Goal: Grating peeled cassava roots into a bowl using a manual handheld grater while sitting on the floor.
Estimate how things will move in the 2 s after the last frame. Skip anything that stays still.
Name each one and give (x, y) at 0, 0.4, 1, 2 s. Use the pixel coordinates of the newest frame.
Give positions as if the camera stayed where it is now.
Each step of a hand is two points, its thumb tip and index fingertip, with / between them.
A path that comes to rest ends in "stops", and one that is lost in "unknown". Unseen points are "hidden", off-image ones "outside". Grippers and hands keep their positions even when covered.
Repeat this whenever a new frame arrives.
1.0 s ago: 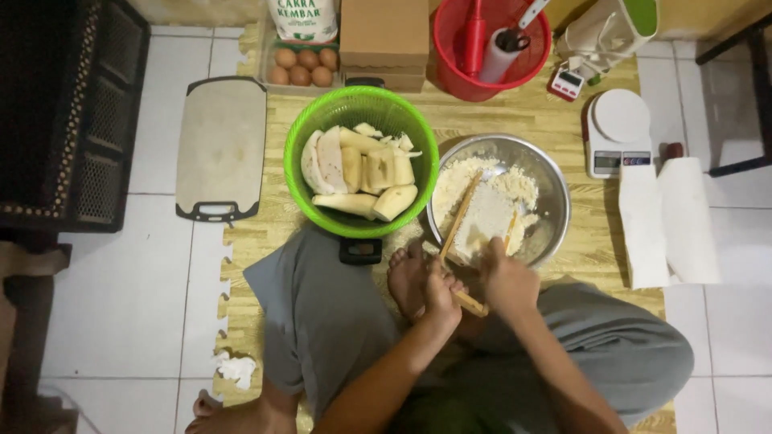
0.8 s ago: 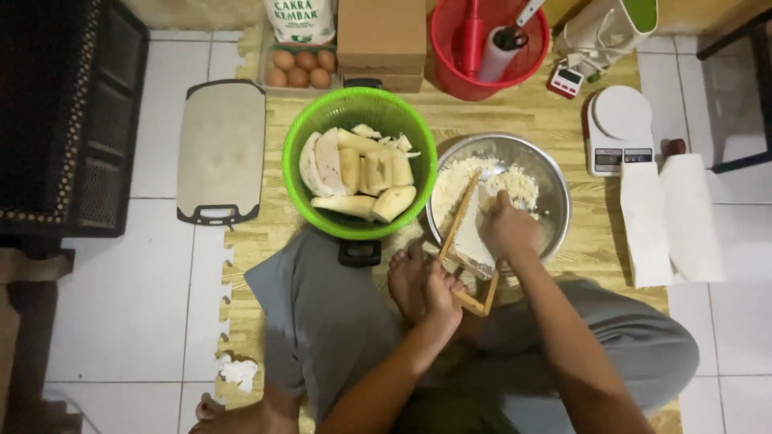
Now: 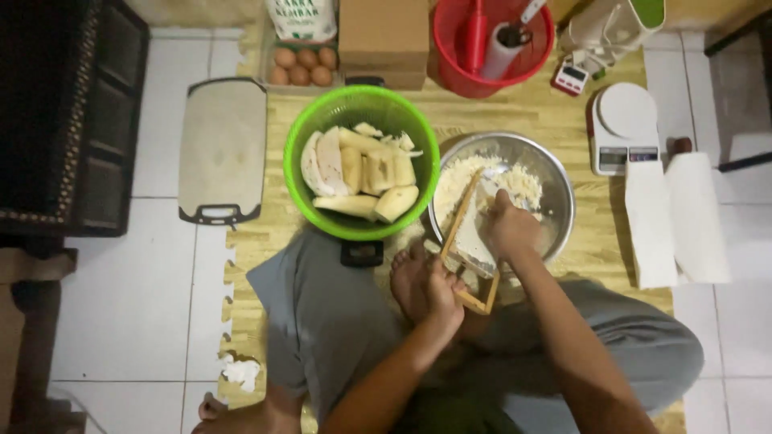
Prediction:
small peeled cassava piece: (487, 205) (495, 177) (492, 196) (499, 175)
right hand: (491, 214)/(500, 209) (497, 188)/(504, 182) (498, 201)/(504, 199) (503, 189)/(511, 176)

